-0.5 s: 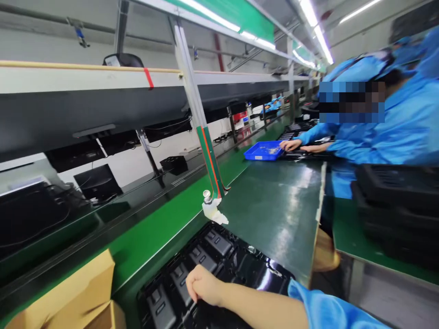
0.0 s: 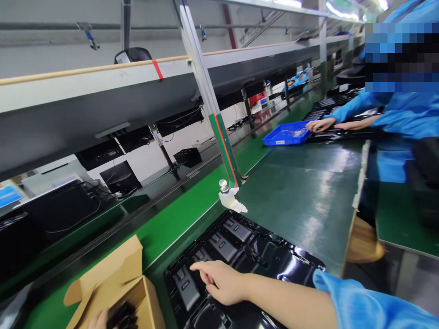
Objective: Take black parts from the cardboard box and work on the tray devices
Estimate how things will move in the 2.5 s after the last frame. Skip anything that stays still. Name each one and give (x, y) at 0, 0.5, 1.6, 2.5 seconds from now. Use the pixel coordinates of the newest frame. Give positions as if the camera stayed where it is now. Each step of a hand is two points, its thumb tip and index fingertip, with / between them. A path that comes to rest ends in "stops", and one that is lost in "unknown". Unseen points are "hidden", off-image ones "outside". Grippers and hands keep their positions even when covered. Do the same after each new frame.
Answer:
right hand: (211, 287)/(190, 273) (215, 294)/(191, 279) (207, 291)/(195, 296) (202, 292)/(198, 303)

